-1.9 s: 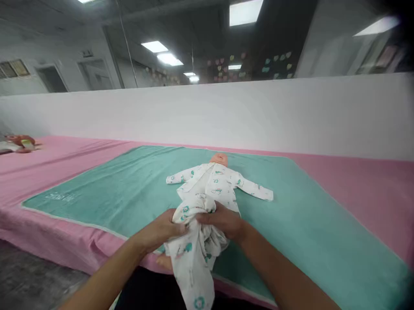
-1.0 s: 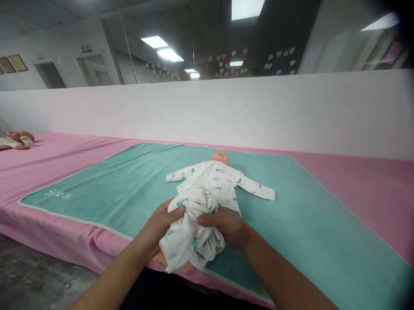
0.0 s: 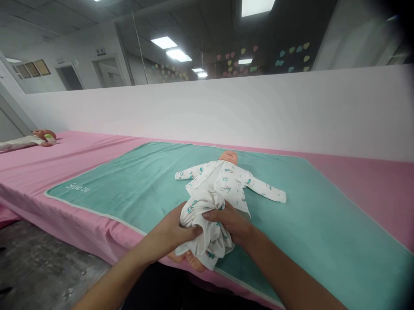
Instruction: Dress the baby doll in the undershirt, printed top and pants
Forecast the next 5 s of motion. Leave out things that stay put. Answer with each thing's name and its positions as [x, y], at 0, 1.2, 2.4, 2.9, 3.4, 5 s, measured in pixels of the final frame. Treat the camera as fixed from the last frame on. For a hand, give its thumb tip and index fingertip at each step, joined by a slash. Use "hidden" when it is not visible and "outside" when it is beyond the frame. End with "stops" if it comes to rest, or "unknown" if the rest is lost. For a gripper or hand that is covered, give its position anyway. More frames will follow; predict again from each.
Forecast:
white printed baby pants: [206, 228] [175, 246] [195, 230] [198, 229] [196, 234] [198, 224]
left hand: [200, 229]/[204, 204] [169, 246]/[168, 245] [181, 234]/[183, 220] [187, 226]/[187, 214] [170, 256]/[184, 222] [201, 176]/[199, 179]
right hand: [205, 217]/[201, 209] [182, 242]/[178, 234] [203, 235]/[186, 212] [197, 224]/[194, 216] [199, 216]/[197, 210] [235, 177]/[241, 175]

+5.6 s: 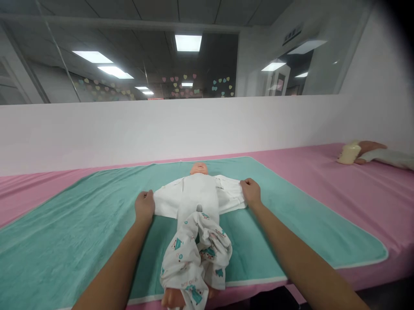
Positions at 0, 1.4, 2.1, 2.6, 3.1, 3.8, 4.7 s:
white printed baby pants: [195, 254] [195, 254] [195, 254] [204, 255] [206, 237] [205, 239] [204, 235]
left hand: [151, 192]/[153, 198] [185, 189]/[182, 200] [195, 215]/[195, 217] [196, 246]/[202, 243] [200, 230]/[196, 232] [195, 208]/[193, 208] [186, 196]/[181, 200]
right hand: [243, 183]/[244, 187] [215, 189]/[218, 198] [210, 199]/[216, 205] [209, 243]/[211, 240] [213, 194]/[219, 204] [217, 203]/[213, 197] [224, 207]/[227, 204]

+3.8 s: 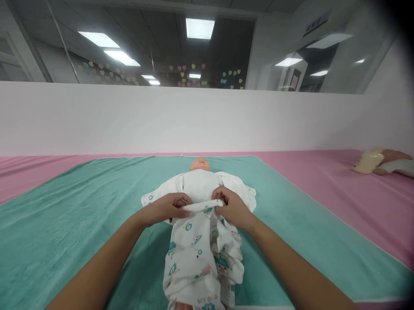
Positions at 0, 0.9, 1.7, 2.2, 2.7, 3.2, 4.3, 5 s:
white printed baby pants: [202, 251] [201, 244] [200, 219] stops
baby doll: [202, 198] [202, 198] [200, 191] [200, 191] [201, 189] [201, 192] [202, 192] [204, 189]
left hand: [193, 213]/[190, 212] [183, 196]/[178, 201] [186, 184]/[182, 186] [186, 183]/[189, 181] [186, 182]/[184, 184] [186, 203]/[188, 203] [184, 187]/[184, 183] [198, 173]/[198, 179]
right hand: [218, 208]/[214, 201] [226, 214]/[230, 210] [209, 179]/[215, 181] [214, 182]/[217, 184] [213, 176]/[219, 180] [220, 190]/[220, 192] [223, 186]/[221, 187] [220, 182]/[223, 187]

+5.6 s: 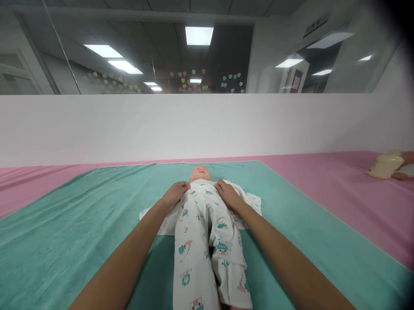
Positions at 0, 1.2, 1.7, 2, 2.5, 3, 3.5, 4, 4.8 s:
white printed baby pants: [204, 231] [204, 235] [204, 236] [204, 236] [207, 253] [212, 268] [213, 265] [216, 270] [213, 247]
left hand: [193, 185]/[189, 192] [192, 206]/[194, 204] [188, 206]/[187, 207] [188, 205]/[188, 196] outside outside outside outside outside
right hand: [217, 184]/[218, 189] [223, 201]/[224, 199] [222, 198]/[223, 197] [223, 196]/[222, 197] outside outside outside outside outside

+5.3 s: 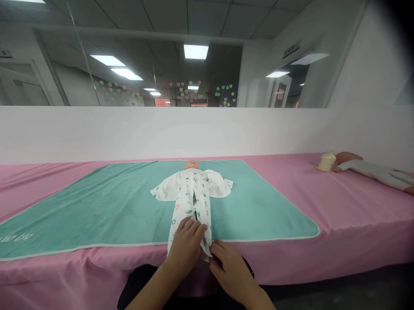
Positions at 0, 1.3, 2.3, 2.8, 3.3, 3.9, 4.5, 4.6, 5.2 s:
left hand: [200, 238]/[208, 232] [170, 172]/[172, 175] [184, 186]/[190, 181] [178, 178]/[179, 176] [193, 168]/[196, 167] [183, 168]/[186, 169] [183, 170]/[187, 168] [181, 173]/[185, 170] [177, 197]/[178, 197]
right hand: [216, 258]/[213, 264] [219, 174]/[218, 176] [190, 167]/[195, 173] [191, 169]/[192, 171] [195, 169]/[191, 168] [190, 169]/[193, 169] [185, 168]/[186, 169] [188, 174]/[188, 171] [205, 192]/[209, 196]

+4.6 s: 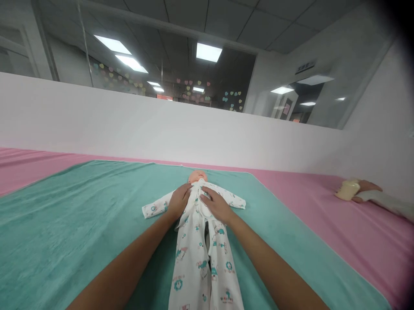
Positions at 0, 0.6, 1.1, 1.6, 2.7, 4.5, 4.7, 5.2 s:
white printed baby top: [199, 201] [203, 201] [203, 201] [204, 203] [206, 203] [204, 206] [206, 206] [212, 213]
left hand: [190, 191]/[194, 186] [182, 227]/[184, 226] [181, 225]/[178, 230] [176, 224]/[170, 231] [205, 235]/[211, 235] [142, 203]/[142, 196] [153, 206]/[155, 200] outside/[210, 308]
right hand: [202, 195]/[200, 189] [226, 226]/[229, 230] [224, 224]/[223, 229] [230, 225]/[237, 231] [224, 219]/[217, 223] [254, 196]/[255, 195] [246, 200]/[244, 199] outside

